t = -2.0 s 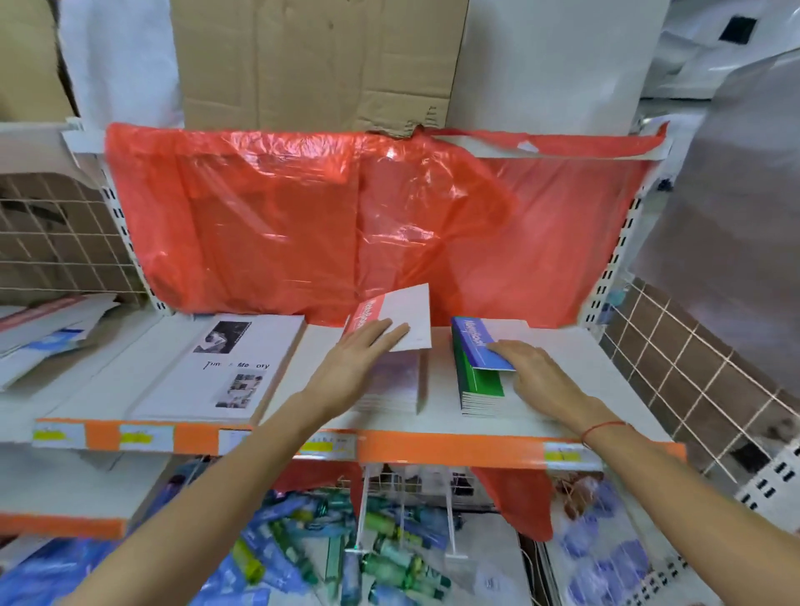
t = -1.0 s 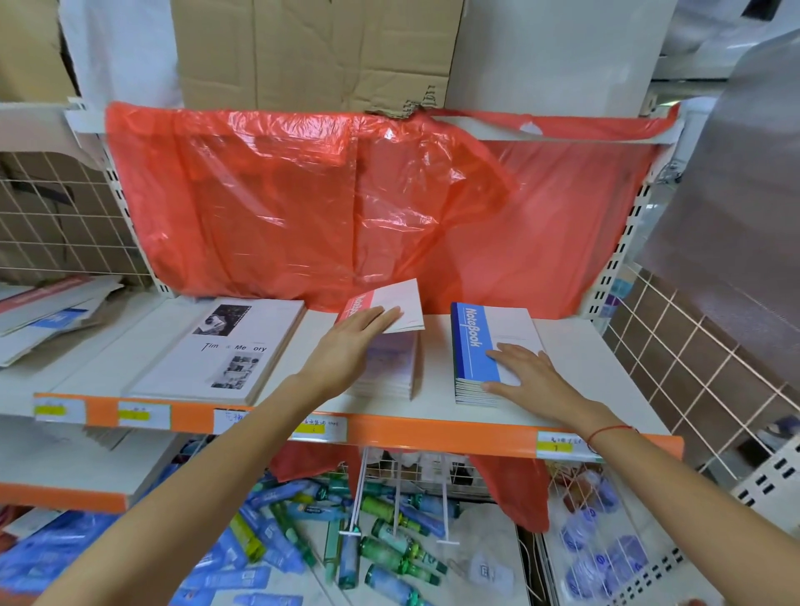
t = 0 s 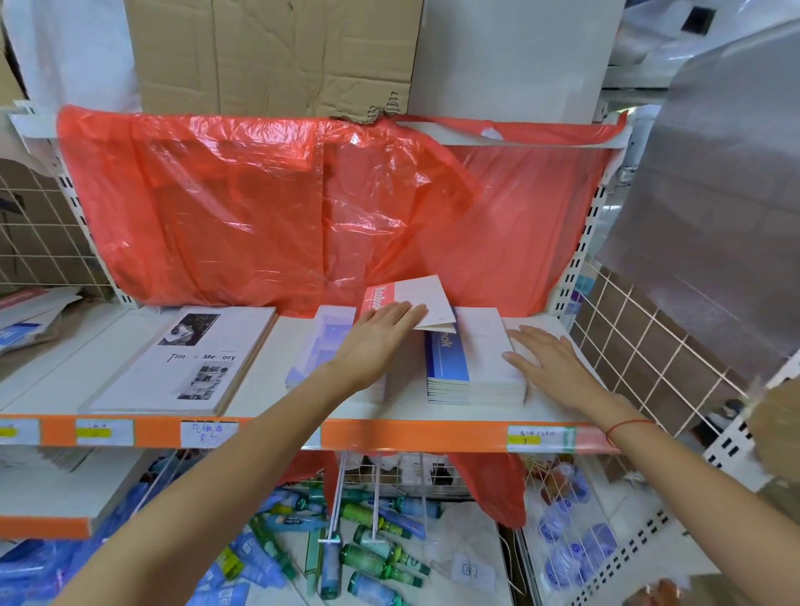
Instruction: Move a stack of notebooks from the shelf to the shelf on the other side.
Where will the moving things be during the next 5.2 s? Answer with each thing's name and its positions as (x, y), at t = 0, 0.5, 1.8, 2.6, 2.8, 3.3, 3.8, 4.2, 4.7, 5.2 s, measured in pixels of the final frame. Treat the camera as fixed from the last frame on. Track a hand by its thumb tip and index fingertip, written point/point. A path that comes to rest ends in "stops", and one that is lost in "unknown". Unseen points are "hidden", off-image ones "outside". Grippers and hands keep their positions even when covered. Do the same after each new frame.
red and white notebook: (408, 305) (471, 340) stops
left hand: (372, 345)/(419, 309) (469, 373)/(480, 350) (475, 379)/(480, 351) stops
right hand: (506, 352)/(508, 328) (560, 358)/(562, 337) (541, 368)/(543, 345) (541, 370)/(543, 347) (542, 369)/(544, 347) (547, 373)/(545, 349) (552, 374)/(550, 351) (553, 376)/(553, 355) (550, 396)/(547, 377) (552, 401)/(548, 387)

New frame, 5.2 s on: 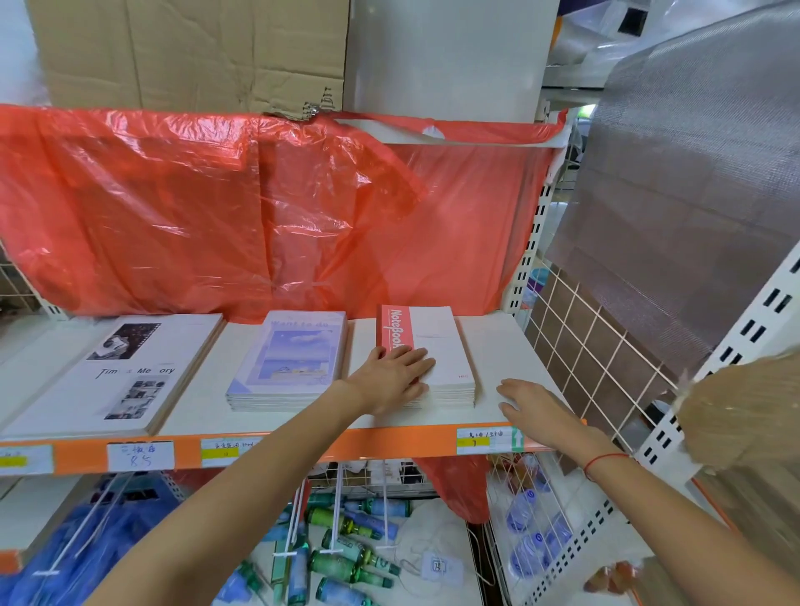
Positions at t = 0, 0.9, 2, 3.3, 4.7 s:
left hand: (425, 382)/(432, 355) outside outside outside outside
right hand: (501, 400)/(499, 386) (105, 383)/(108, 356) outside outside outside

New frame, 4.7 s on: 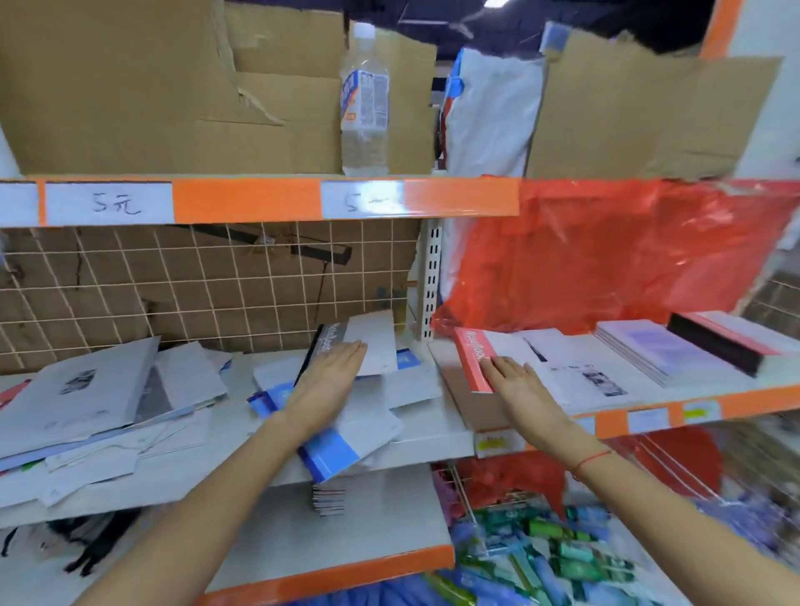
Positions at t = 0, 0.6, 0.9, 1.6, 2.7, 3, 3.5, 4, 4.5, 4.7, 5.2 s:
red and white notebook: (500, 360) (762, 395) outside outside (783, 327) (771, 329) stops
gray and white notebook: (351, 346) (581, 354) (655, 348) (733, 320) (740, 318) (742, 320) (727, 323) (721, 325) (719, 325) (721, 322) (773, 317)
left hand: (321, 391)/(355, 350) (530, 403)/(569, 368) (603, 402)/(641, 366) (708, 345)/(711, 338) (735, 343)/(712, 332) (739, 342)/(714, 332) (710, 354)/(714, 331) (704, 360)/(713, 332) (702, 360)/(713, 331) (706, 359)/(717, 329) (762, 340)/(771, 323)
right hand: (517, 396)/(488, 357) (755, 434)/(734, 395) outside/(799, 389) outside outside/(746, 336) (774, 359)/(745, 337) (769, 358)/(740, 337) (769, 358)/(739, 337) (768, 358)/(740, 337) (779, 352)/(745, 333) outside/(793, 332)

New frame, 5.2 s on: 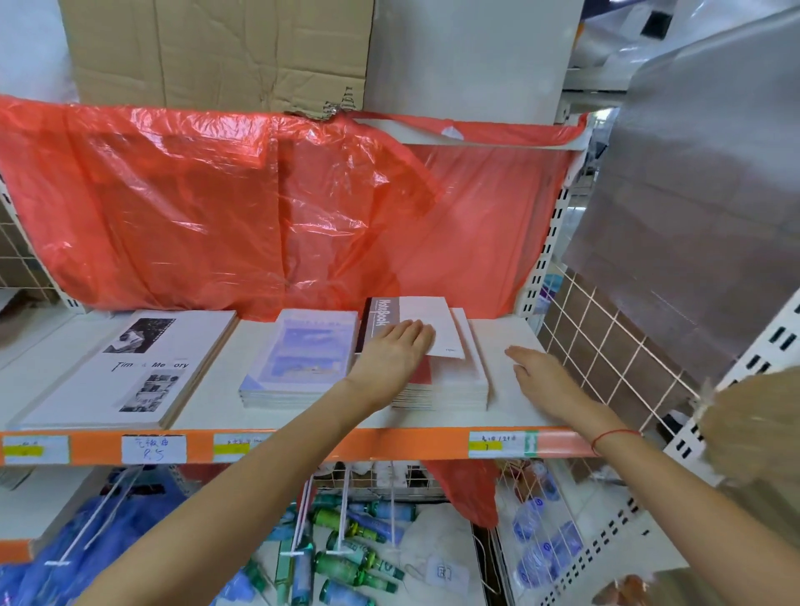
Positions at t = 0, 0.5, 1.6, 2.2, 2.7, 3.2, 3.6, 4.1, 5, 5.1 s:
gray and white notebook: (409, 327) (434, 344) (437, 344) (438, 344) (437, 343) (438, 344) (437, 345) (437, 345) hidden hidden
left hand: (402, 357)/(419, 336) (447, 382)/(438, 351) (429, 383)/(422, 342) (432, 382)/(424, 342) (431, 382)/(423, 342) (432, 384)/(424, 343) (382, 347)/(379, 322) (138, 376)/(140, 369) outside outside
right hand: (517, 367)/(506, 348) (525, 395)/(518, 373) (555, 474)/(535, 433) (527, 414)/(518, 384) (526, 396)/(519, 370) (525, 401)/(516, 378) (485, 333)/(476, 314) (268, 343)/(259, 327) outside outside

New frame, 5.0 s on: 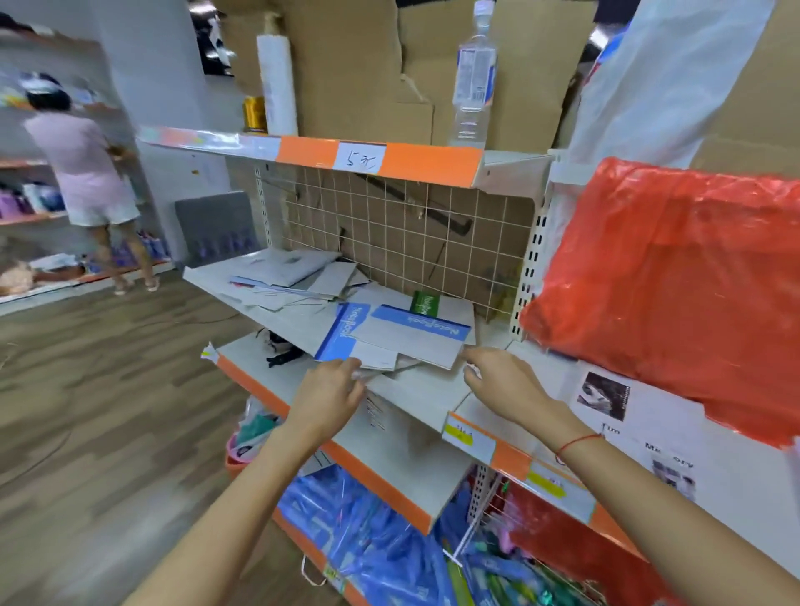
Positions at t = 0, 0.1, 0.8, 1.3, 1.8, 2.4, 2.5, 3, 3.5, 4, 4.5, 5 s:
large white notebook with photo cover: (285, 266) (285, 266) (285, 266) (278, 262) (279, 267) (312, 244) (317, 251) (314, 284) (318, 286) (321, 287) (315, 270) (378, 269)
blue and white notebook: (412, 336) (412, 336) (428, 343) (432, 344) (411, 331) (399, 328) (400, 329) (405, 334) (398, 328) (403, 326) (443, 332) (528, 375)
left hand: (359, 373)/(355, 360) (357, 355)/(352, 341) (305, 311)/(307, 294) (293, 282)/(286, 273) (281, 292)/(299, 279) (259, 244)/(274, 229) (257, 256)/(272, 245) (288, 296)/(298, 278) (293, 307)/(311, 289) (287, 299)/(316, 287) (281, 284)/(306, 262) (335, 293)/(364, 270)
right hand: (471, 365)/(463, 359) (454, 346)/(448, 336) (373, 320)/(394, 315) (356, 309)/(386, 300) (329, 316)/(356, 303) (319, 310)/(357, 302) (322, 310)/(358, 299) (332, 316)/(366, 298) (332, 316)/(352, 294) (361, 329)/(358, 299) (397, 369)/(399, 328) (475, 422)/(474, 364)

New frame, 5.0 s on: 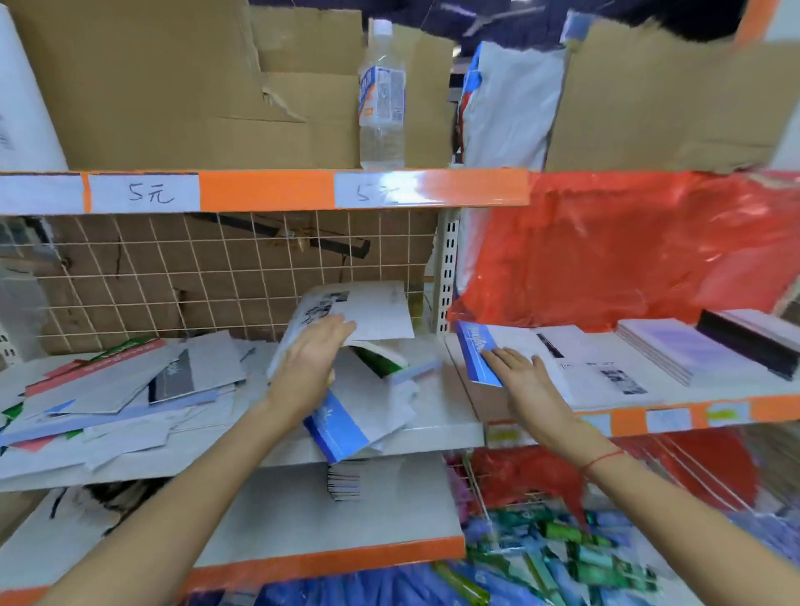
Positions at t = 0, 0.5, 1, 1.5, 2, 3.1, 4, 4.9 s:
large white notebook with photo cover: (346, 319) (556, 329) (589, 369) (599, 372) (602, 363) (599, 363) (598, 363) (610, 358)
blue and white notebook: (510, 357) (722, 368) (713, 339) (703, 336) (696, 335) (698, 339) (718, 339) (753, 331)
left hand: (307, 370)/(347, 325) (530, 377)/(575, 336) (579, 409)/(592, 387) (607, 425)/(560, 398) (608, 406)/(564, 395) (605, 403)/(557, 385) (605, 404)/(558, 384) (645, 372)/(610, 342)
right hand: (537, 414)/(495, 368) (744, 407)/(691, 354) (743, 384)/(690, 342) (728, 361)/(678, 328) (711, 360)/(669, 323) (716, 360)/(675, 326) (726, 358)/(693, 328) (776, 350)/(724, 315)

